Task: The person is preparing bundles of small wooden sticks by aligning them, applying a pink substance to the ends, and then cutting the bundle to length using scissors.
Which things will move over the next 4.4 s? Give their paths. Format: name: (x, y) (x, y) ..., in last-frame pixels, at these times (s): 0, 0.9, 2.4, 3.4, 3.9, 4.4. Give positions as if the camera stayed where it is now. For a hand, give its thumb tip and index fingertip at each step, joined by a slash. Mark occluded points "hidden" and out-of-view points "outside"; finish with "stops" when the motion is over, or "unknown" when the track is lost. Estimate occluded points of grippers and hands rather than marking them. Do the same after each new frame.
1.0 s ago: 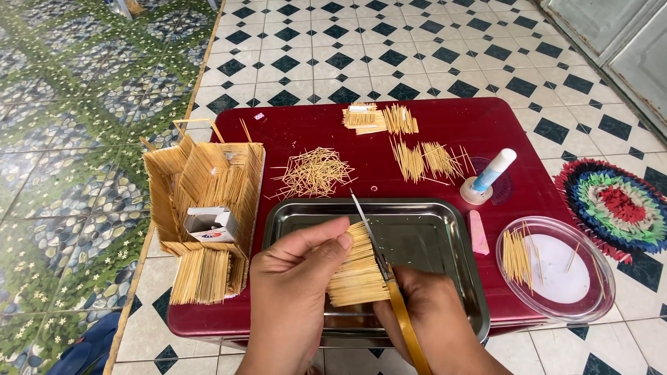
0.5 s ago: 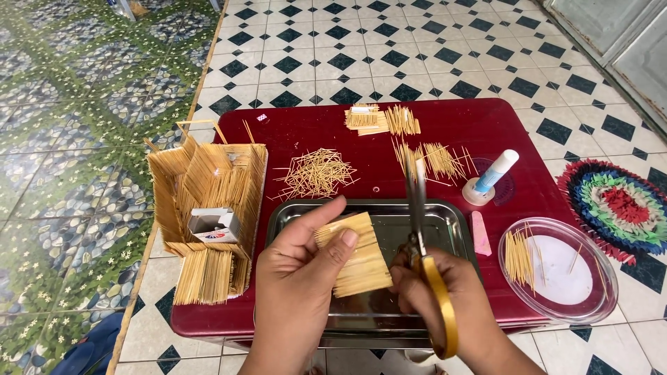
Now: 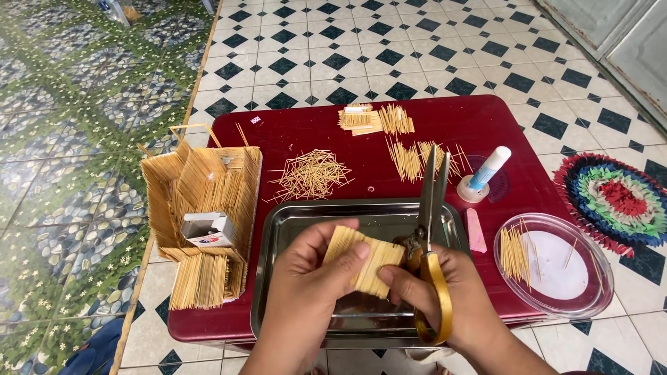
flat taped bundle of wooden sticks: (364, 261) (371, 263) (371, 241) (331, 225) (310, 214) (304, 212)
gold-handled scissors: (427, 248) (436, 238) (435, 235) (418, 243) (402, 259) (399, 260)
left hand: (362, 248)/(360, 228) (367, 261)/(367, 264) (368, 253)/(342, 208) (343, 241)/(324, 198) (336, 238)/(304, 188) (328, 234)/(293, 186)
right hand: (380, 273)/(396, 291) (390, 261)/(392, 267) (386, 259)/(394, 279) (384, 266)/(383, 274) (375, 282)/(376, 287) (373, 284)/(375, 288)

